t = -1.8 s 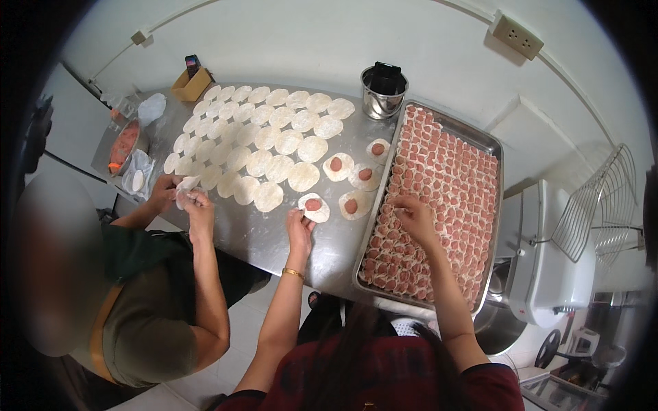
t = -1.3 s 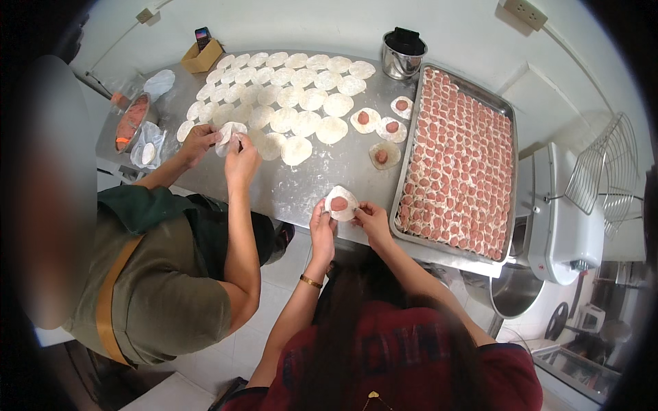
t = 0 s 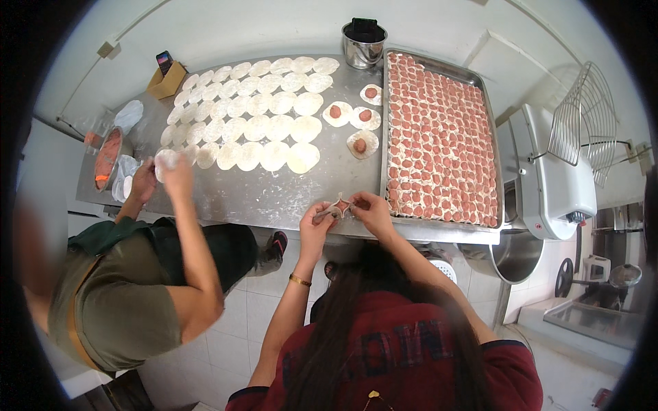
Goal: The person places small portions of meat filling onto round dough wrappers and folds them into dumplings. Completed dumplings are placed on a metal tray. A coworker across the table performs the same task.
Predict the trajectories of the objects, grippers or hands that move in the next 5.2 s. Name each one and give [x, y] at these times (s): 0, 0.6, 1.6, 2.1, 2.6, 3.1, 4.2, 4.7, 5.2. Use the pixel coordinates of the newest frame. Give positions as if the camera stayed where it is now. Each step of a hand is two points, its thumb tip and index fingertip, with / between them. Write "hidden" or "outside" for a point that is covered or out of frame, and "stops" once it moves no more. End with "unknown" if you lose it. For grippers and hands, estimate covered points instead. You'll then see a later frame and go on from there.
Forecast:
meat-filled dumpling wrapper: [341, 207] [341, 215] [346, 215] [348, 213] [350, 208] [353, 195] [424, 96] [424, 71] [418, 70]
left hand: [333, 214]/[329, 205] [344, 220]/[336, 210] [349, 221]/[342, 212] [349, 221]/[344, 209] [348, 213]/[346, 202] [352, 202]/[348, 192] [327, 205]/[325, 198] [323, 215]/[319, 209] [322, 215]/[319, 211]
right hand: [350, 210]/[349, 200] [354, 212]/[345, 205] [357, 215]/[352, 211] [358, 214]/[353, 209] [361, 208]/[358, 204] [358, 197]/[359, 194] [421, 102]/[424, 95] [424, 71]/[425, 71] [412, 70]/[418, 71]

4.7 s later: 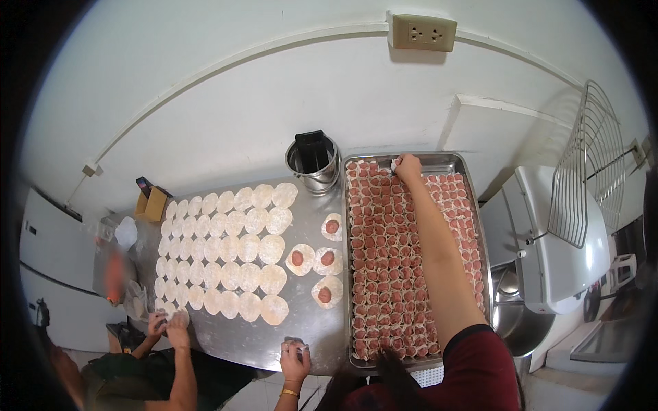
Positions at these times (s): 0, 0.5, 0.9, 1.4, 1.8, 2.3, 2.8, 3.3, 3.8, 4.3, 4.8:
left hand: [306, 349]/[300, 345] [305, 350]/[301, 347] [304, 351]/[301, 347] [305, 351]/[301, 347] [305, 350]/[301, 347] [305, 352]/[301, 348] [308, 350]/[303, 345] [308, 351]/[302, 348] [307, 349]/[301, 346] [322, 300]/[312, 296] [326, 293]/[321, 292]
right hand: [396, 162]/[398, 161] [382, 166]/[390, 163] [386, 167]/[389, 163] [388, 162]/[392, 163] [392, 164]/[393, 161] [382, 163]/[390, 163] [388, 160]/[394, 160] [389, 163]/[388, 166] [394, 162]/[396, 164] [435, 217]/[431, 213] [414, 308]/[411, 296]

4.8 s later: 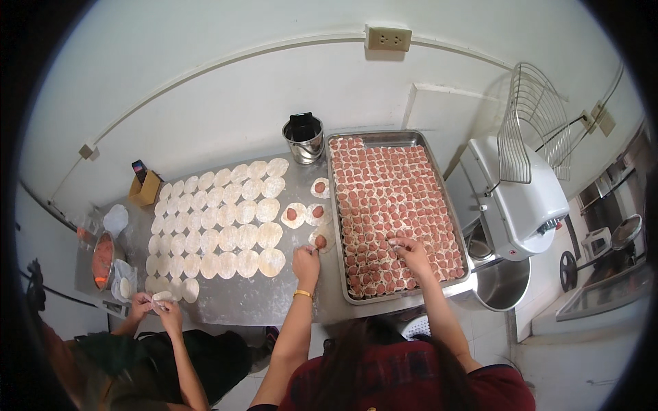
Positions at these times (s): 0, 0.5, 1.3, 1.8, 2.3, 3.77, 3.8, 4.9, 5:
meat-filled dumpling wrapper: [322, 240] [322, 239] [303, 286] [303, 297] [300, 296] [307, 308] [307, 307] [311, 307] [312, 307]
left hand: [316, 251]/[311, 251] [317, 248]/[312, 249] [290, 286]/[292, 285] [298, 303]/[297, 293] [297, 300]/[295, 297] [314, 310]/[306, 304] [315, 310]/[306, 302] [320, 309]/[313, 304] [320, 309]/[314, 304]
right hand: [396, 250]/[392, 240] [384, 269]/[379, 262] [312, 276]/[311, 278] [316, 295]/[311, 289] [313, 291]/[309, 286] [321, 303]/[314, 297] stops

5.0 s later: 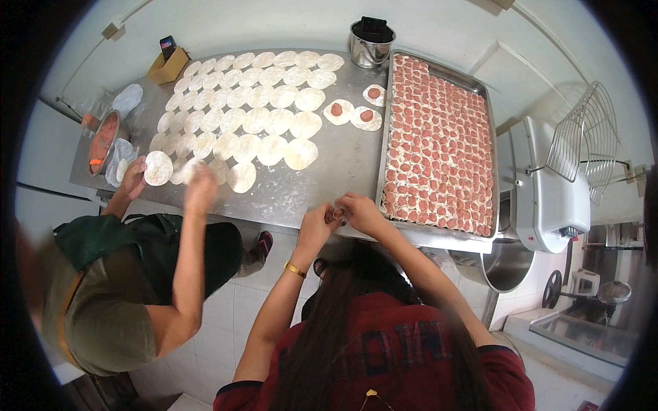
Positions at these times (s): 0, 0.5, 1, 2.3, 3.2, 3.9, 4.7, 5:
meat-filled dumpling wrapper: [335, 215] [338, 213] [340, 206] [404, 131] [424, 78] stops
meat-filled dumpling wrapper: [338, 111] [338, 111] [338, 111] [336, 111] [344, 132] [345, 132] [359, 163] [358, 163]
left hand: [338, 221]/[333, 213] [336, 216]/[332, 205] [338, 211]/[337, 198] [325, 137]/[318, 138] [334, 158]/[328, 161] [335, 159]/[328, 162] [345, 194]/[339, 195] [342, 187]/[332, 184]
right hand: [343, 213]/[339, 206] [350, 208]/[347, 203] [351, 206]/[347, 200] [409, 138]/[409, 125] [429, 79]/[425, 76] stops

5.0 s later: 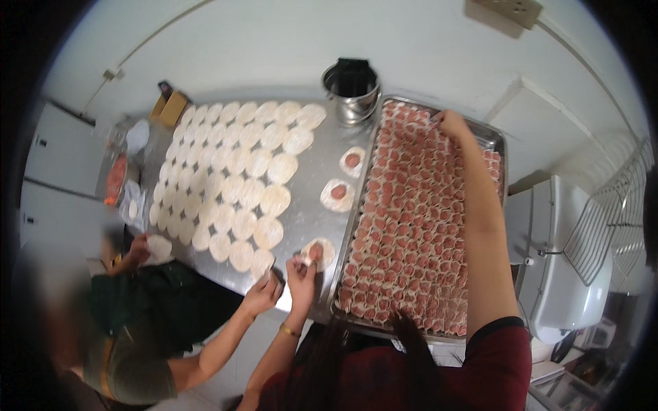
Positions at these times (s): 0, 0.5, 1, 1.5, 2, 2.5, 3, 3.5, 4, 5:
meat-filled dumpling wrapper: [318, 253] [312, 245] [288, 284] [295, 290] [281, 295] [286, 298] [294, 300] [295, 298] [294, 299] [298, 297]
left hand: [312, 265]/[303, 259] [303, 242]/[306, 238] [284, 280]/[286, 263] [292, 286]/[297, 272] [288, 285]/[287, 280] [292, 292]/[290, 286] [305, 295]/[300, 284] [311, 292]/[307, 282] [310, 296]/[304, 286] [311, 293]/[307, 282]
right hand: [439, 127]/[433, 121] [397, 190]/[393, 176] [310, 276]/[310, 270] [316, 287]/[315, 276] [301, 291]/[303, 280] [309, 293]/[308, 281] [318, 291]/[314, 285] [316, 289]/[312, 283] [317, 292]/[312, 287] [322, 287]/[315, 279]

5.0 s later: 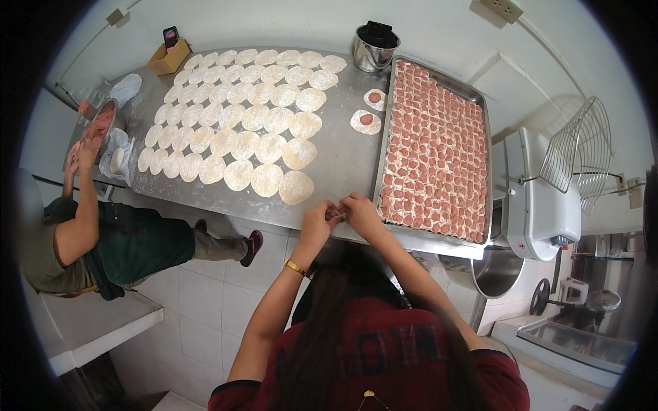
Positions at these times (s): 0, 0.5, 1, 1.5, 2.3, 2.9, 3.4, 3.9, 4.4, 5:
meat-filled dumpling wrapper: [337, 212] [335, 210] [413, 127] [437, 86] [425, 85] [426, 86] [430, 83] [425, 84] [423, 84] [416, 87]
left hand: [339, 218]/[334, 207] [334, 216]/[332, 204] [335, 173]/[334, 168] [334, 174]/[331, 170] [333, 175]/[331, 171] [333, 176]/[331, 171] [334, 175]/[331, 170] [329, 173]/[326, 169] [334, 140]/[328, 138] [340, 136]/[334, 135]
right hand: [349, 211]/[341, 204] [346, 211]/[339, 204] [413, 132]/[415, 120] [439, 87]/[440, 84] [429, 84]/[429, 82] [430, 87]/[430, 83] [432, 85]/[431, 81] [426, 85]/[423, 85] [426, 79]/[426, 82] [414, 85]/[413, 84]

